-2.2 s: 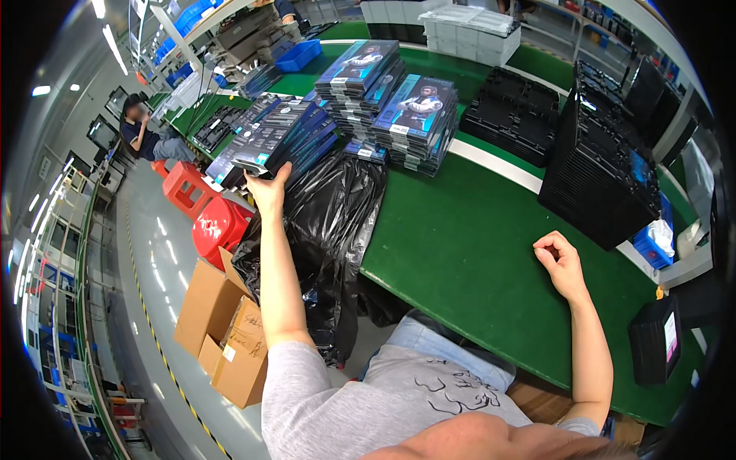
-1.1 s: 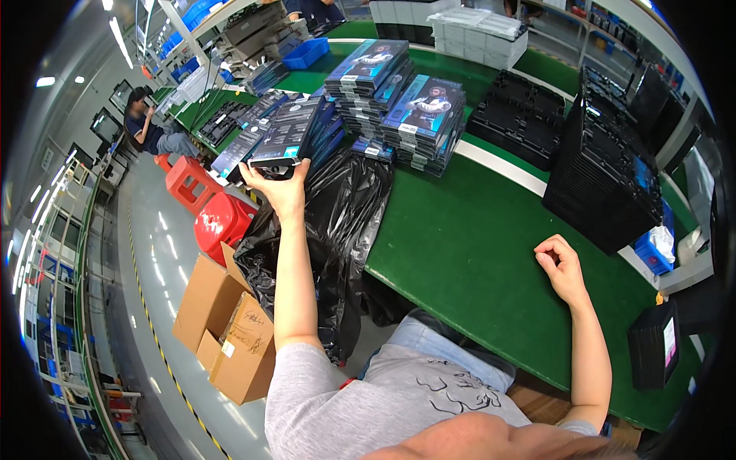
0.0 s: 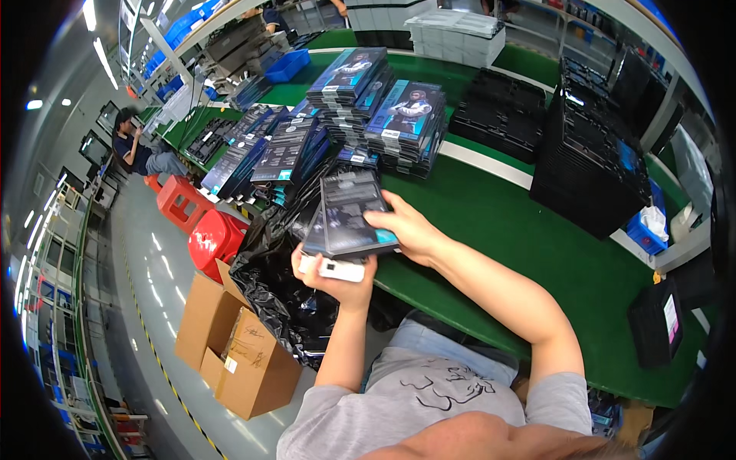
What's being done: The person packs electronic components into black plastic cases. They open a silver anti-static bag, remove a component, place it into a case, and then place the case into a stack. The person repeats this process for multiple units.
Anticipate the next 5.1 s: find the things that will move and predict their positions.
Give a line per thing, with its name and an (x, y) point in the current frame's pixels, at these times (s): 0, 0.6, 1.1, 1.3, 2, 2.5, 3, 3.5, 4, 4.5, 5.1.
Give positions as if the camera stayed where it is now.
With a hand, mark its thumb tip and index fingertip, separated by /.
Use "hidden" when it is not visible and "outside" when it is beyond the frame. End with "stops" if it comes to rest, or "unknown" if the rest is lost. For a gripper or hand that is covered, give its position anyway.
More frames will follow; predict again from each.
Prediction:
dark blue printed product box: (355, 213) (482, 212) (534, 236) (517, 253) (508, 233) (507, 242) (506, 239) (478, 214) (496, 236) (513, 292) (645, 413)
dark blue printed product box: (325, 238) (476, 241) (500, 181) (500, 181) (500, 181) (500, 181) (500, 181) (500, 181) (500, 181) (499, 186) (495, 209)
black plastic tray case: hidden hidden hidden hidden hidden hidden (527, 262) (552, 263) (548, 259) (561, 260) (561, 260)
silver anti-static bag with component: hidden hidden hidden hidden hidden hidden hidden (551, 260) (550, 257) (573, 255) (573, 255)
left hand: (373, 248)/(317, 254) (478, 302)/(486, 263) (462, 195)/(470, 189) (511, 283)/(547, 224) (501, 268)/(536, 215) (500, 274)/(543, 231) (498, 271)/(540, 229) (468, 246)/(502, 197) (486, 273)/(524, 222) (501, 220)/(509, 189) (480, 262)/(523, 214)
right hand: (368, 214)/(374, 191) (512, 213)/(511, 193) (564, 230)/(567, 223) (542, 244)/(544, 228) (544, 254)/(546, 251) (537, 260)/(542, 260) (544, 261)/(556, 248) (592, 261)/(595, 249) (573, 251)/(581, 238) (549, 295)/(543, 264) (630, 261)/(597, 257)

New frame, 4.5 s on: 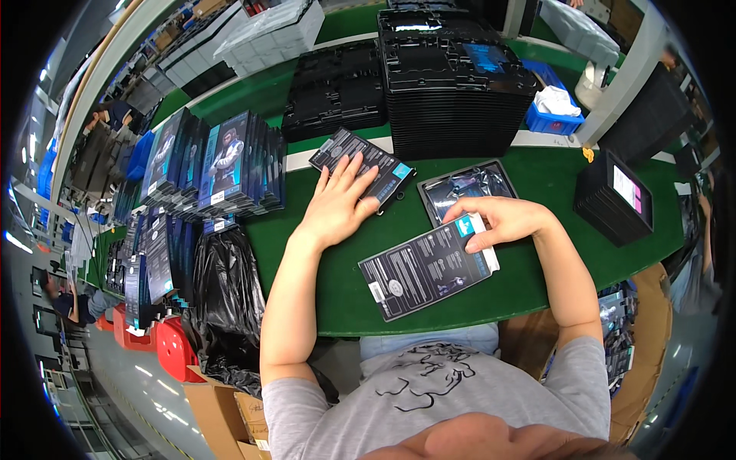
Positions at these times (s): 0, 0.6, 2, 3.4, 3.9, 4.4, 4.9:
dark blue printed product box: (428, 267) (648, 319) hidden hidden hidden hidden hidden
dark blue printed product box: (361, 168) (368, 193) (375, 220) (332, 207) (346, 206) (353, 202) (367, 200)
left hand: (377, 202)/(371, 166) (381, 253)/(397, 183) (404, 255)/(414, 203) (355, 239)/(348, 181) (367, 241)/(359, 180) (373, 242)/(363, 176) (389, 242)/(382, 174)
right hand: (468, 248)/(446, 220) (541, 171)/(498, 187) (425, 221)/(429, 209) (504, 177)/(504, 153) (534, 80)/(529, 72) (535, 78)/(533, 56) (504, 149)/(509, 137)

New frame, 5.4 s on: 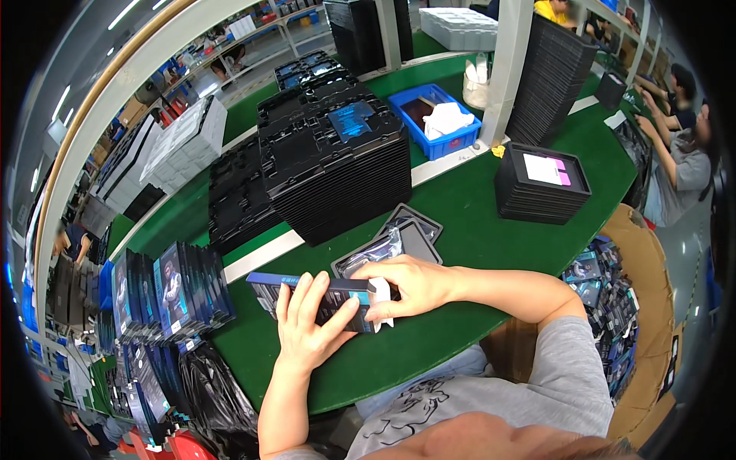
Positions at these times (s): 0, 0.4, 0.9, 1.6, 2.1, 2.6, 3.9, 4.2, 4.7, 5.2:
dark blue printed product box: (319, 301) (337, 279) (646, 94) hidden hidden hidden hidden hidden hidden hidden
black plastic tray case: (401, 239) (401, 239) (401, 239) (401, 239) (401, 239) (401, 239) (401, 239) (401, 239) (401, 239) (392, 262)
black plastic tray case: (386, 256) (386, 256) (386, 256) (386, 256) (386, 256) (386, 265) (359, 267) (360, 267) (315, 270) (311, 267)
silver anti-static bag with component: (409, 223) (409, 223) (409, 223) (409, 223) (409, 223) (409, 223) (409, 223) (409, 223) (409, 223) (377, 276)
silver anti-static bag with component: (374, 256) (374, 256) (374, 256) (374, 256) (374, 256) (374, 269) (355, 270) (364, 270) (403, 247) (322, 259)
left hand: (355, 326)/(354, 298) (355, 317)/(340, 298) (321, 295)/(303, 276) (320, 300)/(316, 276) (327, 305)/(320, 280) (373, 324)/(342, 260) (355, 309)/(350, 270) (361, 308)/(348, 259) (318, 309)/(287, 252) (317, 316)/(286, 260)
right hand: (367, 316)/(355, 278) (381, 271)/(368, 256) (595, 172)/(579, 127) (414, 100)/(414, 92) (417, 98)/(413, 82) (428, 134)/(429, 131) (376, 265)/(391, 248) (385, 249)/(395, 248) (417, 207)/(426, 207) (388, 263)/(380, 257)

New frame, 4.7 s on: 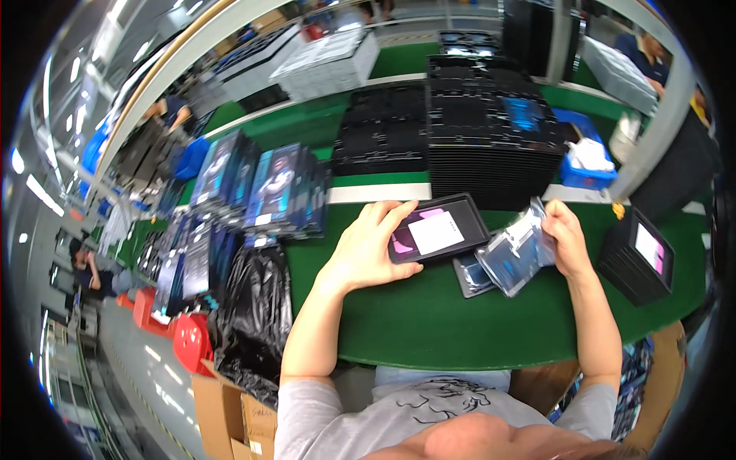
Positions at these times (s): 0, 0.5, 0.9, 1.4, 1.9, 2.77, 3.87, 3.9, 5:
black plastic tray case: (489, 269) (497, 258) (501, 265) (512, 267) (526, 258) stops
black plastic tray case: (435, 230) (435, 226) (453, 250) (454, 254) (456, 252) (457, 231) (473, 271) (476, 270) (523, 247)
silver anti-static bag with component: (477, 274) (493, 263) (504, 276) (522, 264) (528, 259) (455, 302) (423, 306) stops
silver anti-static bag with component: (516, 250) (444, 235) stops
left hand: (414, 267)/(414, 201) (412, 273)/(411, 208) (427, 291)/(438, 229) (427, 294)/(442, 235) (428, 292)/(443, 235) (429, 283)/(436, 225) (452, 317)/(466, 249) (454, 318)/(466, 242) (439, 319)/(454, 243)
right hand: (541, 221)/(548, 225) (494, 257)/(489, 248) (520, 255)/(527, 233) (538, 253)/(544, 239) (542, 233)/(550, 237) (486, 271)/(472, 254) (481, 303)/(476, 241) (483, 301)/(479, 238) (535, 286)/(522, 223)

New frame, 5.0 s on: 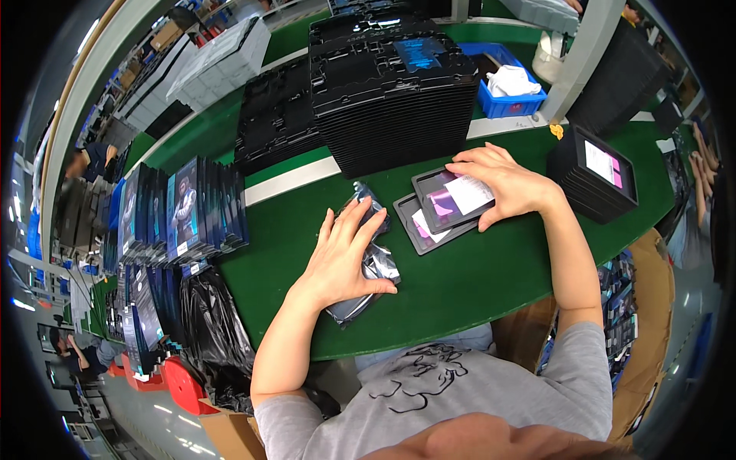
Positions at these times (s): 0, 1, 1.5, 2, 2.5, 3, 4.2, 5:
black plastic tray case: (435, 220) (445, 216) (601, 148) (601, 160) (601, 160) (601, 161) hidden hidden
black plastic tray case: (459, 193) (447, 208) (605, 136) (604, 155) (604, 156) (604, 157) (600, 156) (612, 145)
left hand: (389, 292)/(380, 210) (390, 283)/(375, 202) (382, 255)/(363, 197) (371, 257)/(364, 202) (376, 261)/(366, 204) stops
right hand: (483, 231)/(451, 168) (473, 234)/(439, 178) (608, 180)/(606, 116) (610, 205)/(603, 132) (608, 205)/(606, 134) (609, 205)/(606, 134) (594, 178)/(597, 122) (602, 145)/(620, 125)

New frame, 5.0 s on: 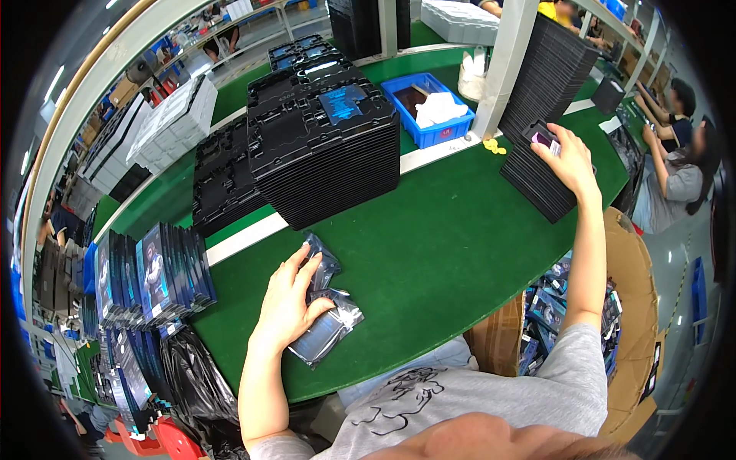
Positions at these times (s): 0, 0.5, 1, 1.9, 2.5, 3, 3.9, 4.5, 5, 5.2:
black plastic tray case: (546, 144) (560, 155) stops
silver anti-static bag with component: (324, 328) (324, 328) (324, 328) (324, 328) (286, 277) (298, 267) (345, 307) (346, 328) (348, 341) (341, 326)
left hand: (334, 306)/(316, 256) (337, 304)/(321, 255) (346, 302)/(324, 253) (333, 294)/(309, 261) (267, 251)/(266, 261) (271, 255)/(265, 250) (357, 305)/(340, 281) (355, 307)/(347, 301) (359, 313)/(356, 311) (343, 296)/(343, 298)
right hand: (536, 146)/(552, 122) (449, 139)/(450, 117) (448, 130)/(449, 108) (434, 166)/(424, 158) (360, 315)/(346, 285) (350, 271)/(349, 265) (358, 293)/(361, 290) (360, 304)/(368, 298) (363, 310)/(374, 309) (351, 286)/(358, 297)

